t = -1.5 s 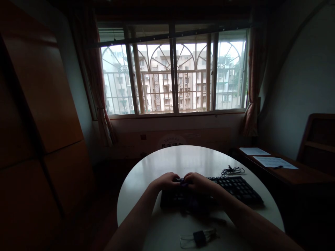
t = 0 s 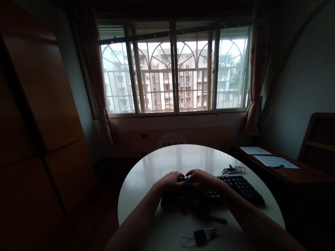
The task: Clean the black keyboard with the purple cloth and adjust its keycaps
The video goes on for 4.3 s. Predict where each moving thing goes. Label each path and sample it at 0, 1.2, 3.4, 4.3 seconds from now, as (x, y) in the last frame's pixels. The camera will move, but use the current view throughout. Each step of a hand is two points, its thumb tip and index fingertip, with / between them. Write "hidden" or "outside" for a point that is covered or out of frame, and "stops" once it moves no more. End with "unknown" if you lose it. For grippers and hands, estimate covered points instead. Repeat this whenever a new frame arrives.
purple cloth: (196, 199) (196, 197) (197, 197) (197, 191)
right hand: (192, 185)/(187, 186) (193, 184)/(187, 183) (193, 184)/(188, 184) (196, 176)/(194, 176)

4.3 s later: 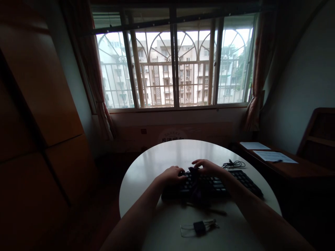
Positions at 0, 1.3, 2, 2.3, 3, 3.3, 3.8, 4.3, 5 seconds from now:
purple cloth: (196, 185) (194, 179) stops
left hand: (186, 178)/(186, 174) (189, 178)/(189, 172) (188, 178)/(189, 172) (189, 178)/(188, 172) (188, 178)/(189, 172) (188, 178)/(189, 172) (187, 179)/(188, 175) (189, 180)/(190, 179) (190, 181)/(191, 178)
right hand: (195, 171)/(193, 170) (198, 181)/(192, 180) (199, 181)/(192, 178) stops

